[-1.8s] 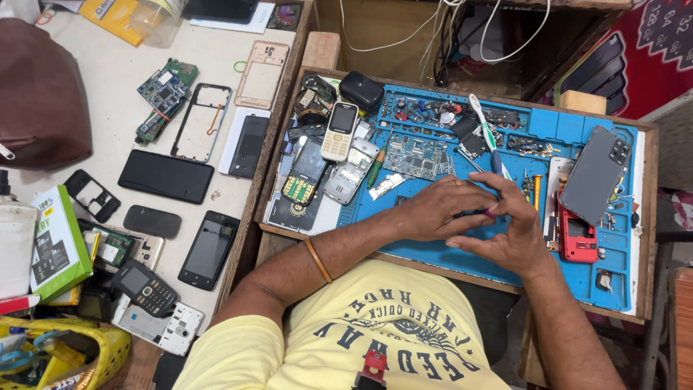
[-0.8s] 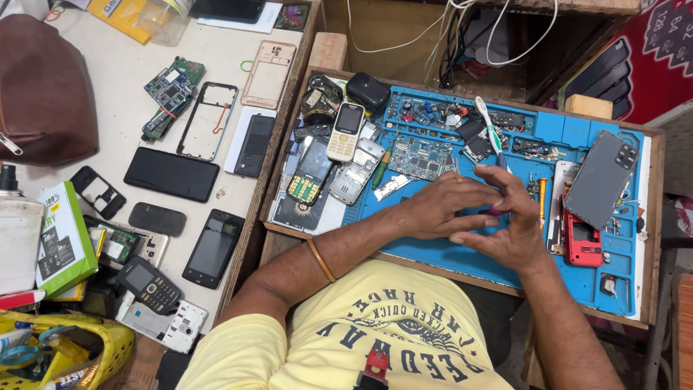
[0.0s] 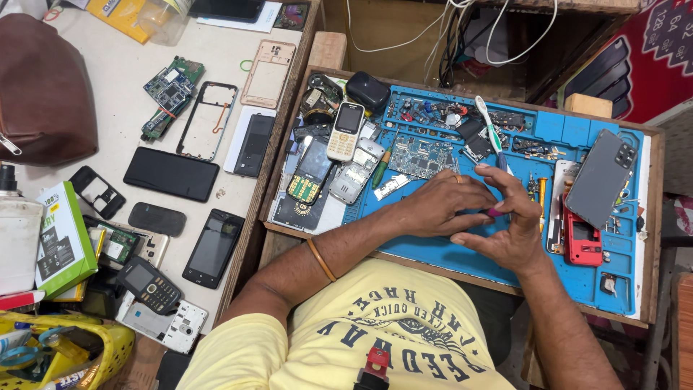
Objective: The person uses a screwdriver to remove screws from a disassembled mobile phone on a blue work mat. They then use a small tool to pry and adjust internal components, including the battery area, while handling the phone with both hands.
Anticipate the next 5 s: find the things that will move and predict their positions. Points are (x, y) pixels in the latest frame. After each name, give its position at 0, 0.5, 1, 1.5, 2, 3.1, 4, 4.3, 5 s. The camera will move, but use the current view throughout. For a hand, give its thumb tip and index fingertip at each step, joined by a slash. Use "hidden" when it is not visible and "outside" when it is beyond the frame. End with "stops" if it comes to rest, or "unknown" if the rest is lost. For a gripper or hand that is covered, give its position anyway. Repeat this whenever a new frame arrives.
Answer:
pink and black screwdriver: (494, 212) (499, 205) (505, 198) (503, 199) (524, 193) stops
blue-grey circuit board: (422, 157) (422, 157) (422, 157) (422, 157) (422, 157) (422, 157) (434, 158) (436, 159) (429, 161)
small steel ruler: hidden hidden hidden hidden (474, 181) (474, 181) (474, 181) (476, 177) (461, 174)
left hand: (489, 225)/(495, 210) (479, 226)/(476, 211) (486, 206)/(498, 200) (492, 215)/(498, 205) (473, 168)/(474, 161) (469, 204)/(469, 188) (441, 181)/(446, 137) (450, 183)/(447, 136) (427, 184)/(441, 139)
right hand: (451, 242)/(499, 203) (448, 248)/(490, 204) (507, 236)/(514, 187) (501, 239)/(507, 188) (511, 195)/(542, 174) (509, 200)/(539, 176) stops

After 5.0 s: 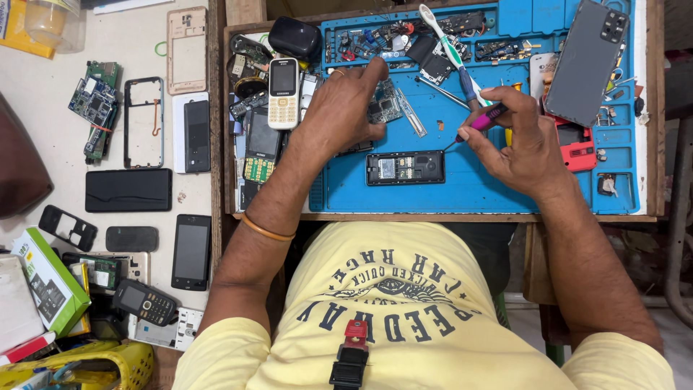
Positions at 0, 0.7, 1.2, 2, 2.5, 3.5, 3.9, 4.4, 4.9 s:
pink and black screwdriver: (480, 122) (474, 124) (465, 123) (458, 142) (456, 152) (450, 156) hidden hidden hidden
blue-grey circuit board: (377, 103) (371, 57) (355, 59) stops
small steel ruler: (409, 112) (395, 81) stops
left hand: (379, 131)/(379, 76) (360, 80)/(391, 20) (431, 186)/(433, 134) (457, 157)/(460, 137) (455, 165)/(454, 147) (449, 167)/(449, 152) (448, 167)/(450, 153) (447, 167)/(448, 153) (444, 168)/(441, 150)
right hand: (464, 132)/(490, 93) (455, 135)/(479, 96) (449, 139)/(472, 97) (428, 178)/(459, 138) (424, 196)/(456, 147) (419, 202)/(451, 150) (413, 203)/(446, 151) (412, 203)/(443, 153) (408, 207)/(432, 161)

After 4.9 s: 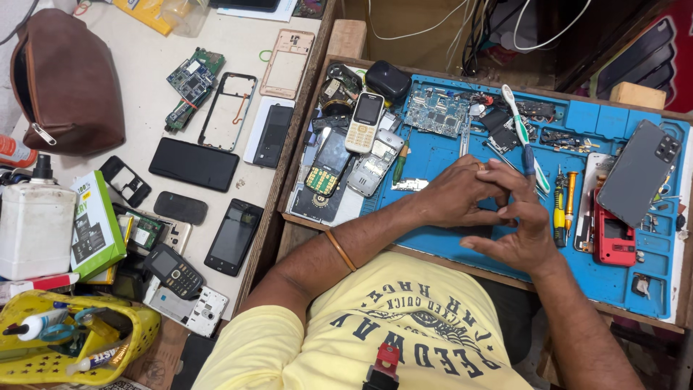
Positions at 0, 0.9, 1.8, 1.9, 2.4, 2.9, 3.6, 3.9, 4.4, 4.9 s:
pink and black screwdriver: hidden hidden hidden (513, 209) (518, 209) (531, 202) (548, 192) (564, 189) (549, 195) (545, 196)
left hand: (501, 221)/(501, 205) (503, 223)/(506, 206) (503, 225)/(505, 207) (505, 224)/(510, 207) (504, 225)/(514, 209) (502, 225)/(501, 212) (472, 241)/(494, 193) stops
right hand: (462, 246)/(502, 208) (469, 242)/(510, 208) (465, 244)/(509, 210) (471, 237)/(522, 204) (475, 232)/(529, 202) (471, 234)/(513, 206) (523, 199)/(566, 177) (536, 192)/(585, 176) (524, 200)/(568, 177) (515, 204)/(565, 180)

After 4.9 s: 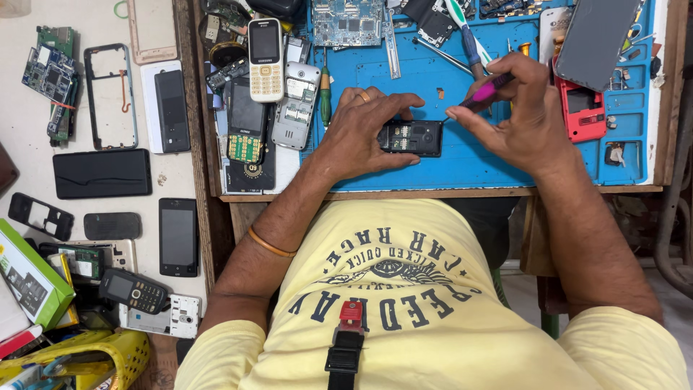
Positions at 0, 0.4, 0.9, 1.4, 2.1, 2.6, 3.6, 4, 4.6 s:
pink and black screwdriver: (484, 93) (488, 92) (476, 104) (480, 90) (434, 103) (422, 105) (411, 110) (402, 117) (406, 119)
small white metal plate: hidden hidden hidden (352, 119) (348, 124) (346, 127) (327, 110) stops
left hand: (414, 167)/(421, 105) (415, 168)/(420, 106) (416, 167)/(421, 105) (364, 168)/(369, 114) (369, 168)/(375, 121) (347, 157)/(353, 111) (403, 128)/(403, 108) (400, 135)/(404, 110) (405, 135)/(403, 115)
right hand: (454, 112)/(501, 67) (455, 115)/(503, 67) (460, 121)/(487, 94) (449, 105)/(500, 72) (416, 117)/(442, 88) (404, 118)/(428, 87) (409, 109)/(411, 80) (380, 137)/(395, 102) (376, 164)/(401, 112)

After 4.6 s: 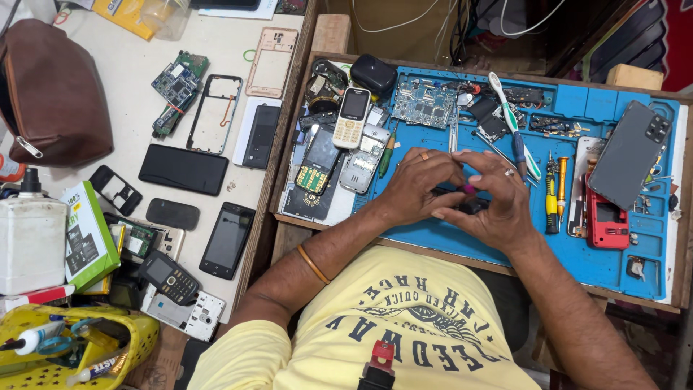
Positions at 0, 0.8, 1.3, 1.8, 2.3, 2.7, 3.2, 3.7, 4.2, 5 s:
pink and black screwdriver: (470, 188) (465, 191) (470, 187) (468, 189) (468, 192) (466, 192) (474, 187) (482, 181) (489, 176) (488, 192)
left hand: (463, 202)/(464, 186) (459, 202)/(461, 183) (463, 204)/(471, 180) (463, 201)/(470, 180) (462, 203)/(466, 185) (463, 203)/(467, 187) (461, 203)/(462, 185) (462, 203)/(459, 187) (441, 150)/(440, 130) (446, 155)/(449, 136)
right hand: (435, 218)/(473, 180) (428, 223)/(462, 186) (432, 217)/(469, 178) (431, 219)/(468, 181) (430, 222)/(465, 184) (429, 224)/(466, 185) (427, 229)/(457, 190) (427, 226)/(458, 190) (468, 180)/(504, 158) (475, 203)/(499, 169)

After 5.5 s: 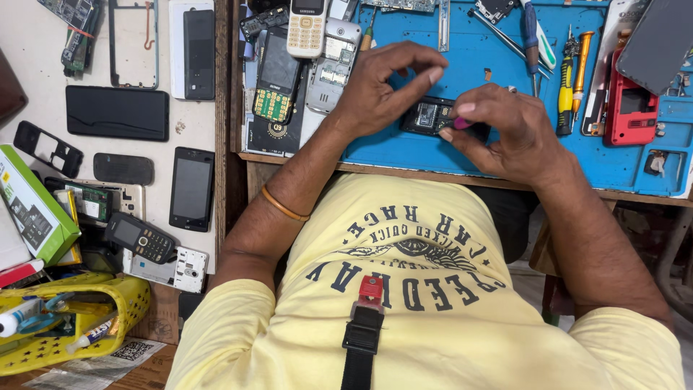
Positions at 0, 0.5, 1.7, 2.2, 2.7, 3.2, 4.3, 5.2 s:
pink and black screwdriver: (461, 122) (459, 128) (504, 86) (490, 92) (479, 94) (470, 97) (473, 95) (519, 66)
opened black mobile phone: (439, 118) (439, 118) (448, 118) (446, 99) stops
left hand: (435, 76)/(443, 65) (446, 146)/(461, 125) (414, 144)/(437, 93) (421, 127)/(431, 80) (422, 128)/(432, 81) (463, 117)/(482, 89) (473, 117)/(464, 84) (450, 100)/(450, 87)
right hand: (445, 137)/(463, 106) (440, 142)/(458, 119) (509, 81)/(538, 45) (493, 92)/(519, 62) (476, 97)/(500, 64) (461, 147)/(467, 82) (460, 108)/(486, 74) (536, 66)/(571, 52)

